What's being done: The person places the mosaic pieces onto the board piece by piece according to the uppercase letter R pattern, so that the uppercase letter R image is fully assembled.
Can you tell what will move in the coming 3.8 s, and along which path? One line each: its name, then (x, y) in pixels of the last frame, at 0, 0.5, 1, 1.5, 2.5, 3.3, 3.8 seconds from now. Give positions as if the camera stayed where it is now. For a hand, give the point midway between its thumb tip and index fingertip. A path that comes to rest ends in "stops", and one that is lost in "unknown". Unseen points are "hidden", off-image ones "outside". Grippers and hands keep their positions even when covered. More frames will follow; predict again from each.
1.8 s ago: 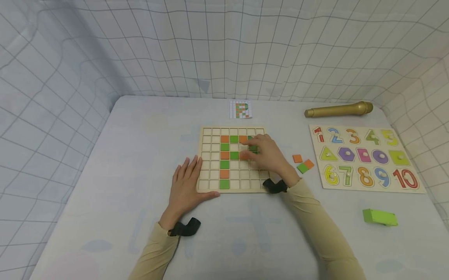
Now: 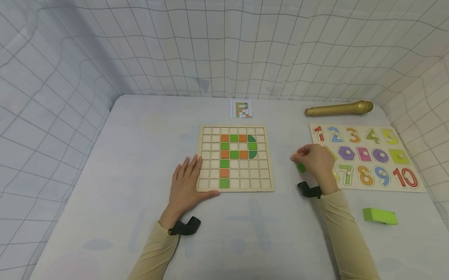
orange square mosaic tile: (296, 157) (295, 156) (281, 151) (249, 157) (235, 162) stops
right hand: (289, 156) (286, 155) (271, 153) (240, 159) (226, 162) (228, 164) (242, 157)

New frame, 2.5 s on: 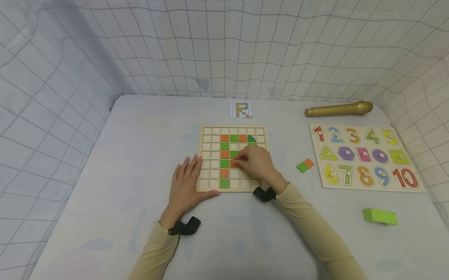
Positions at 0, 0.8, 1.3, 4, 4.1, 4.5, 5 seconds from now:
right hand: (226, 162) (228, 164) (242, 157) (288, 168) stops

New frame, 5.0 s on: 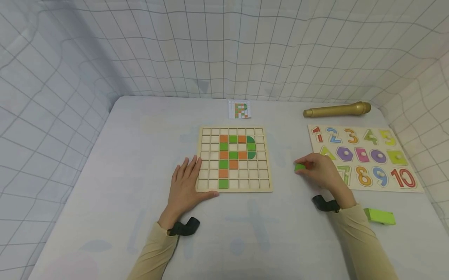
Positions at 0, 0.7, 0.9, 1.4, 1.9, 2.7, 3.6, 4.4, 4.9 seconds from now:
green square mosaic tile: (300, 166) (273, 167) (260, 168) (244, 172) stops
right hand: (288, 168) (264, 169) (251, 170) (234, 172) (235, 173) (241, 171) (294, 153) (301, 163) (300, 163)

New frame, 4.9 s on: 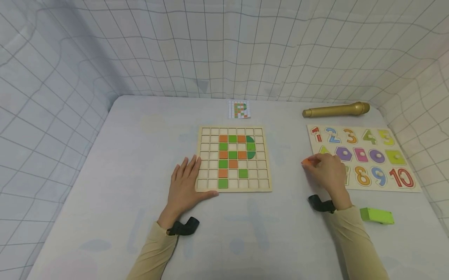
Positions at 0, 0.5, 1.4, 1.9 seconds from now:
orange square mosaic tile: (307, 163) (304, 162) (261, 179) (254, 182)
right hand: (300, 163) (296, 163) (251, 182) (246, 184)

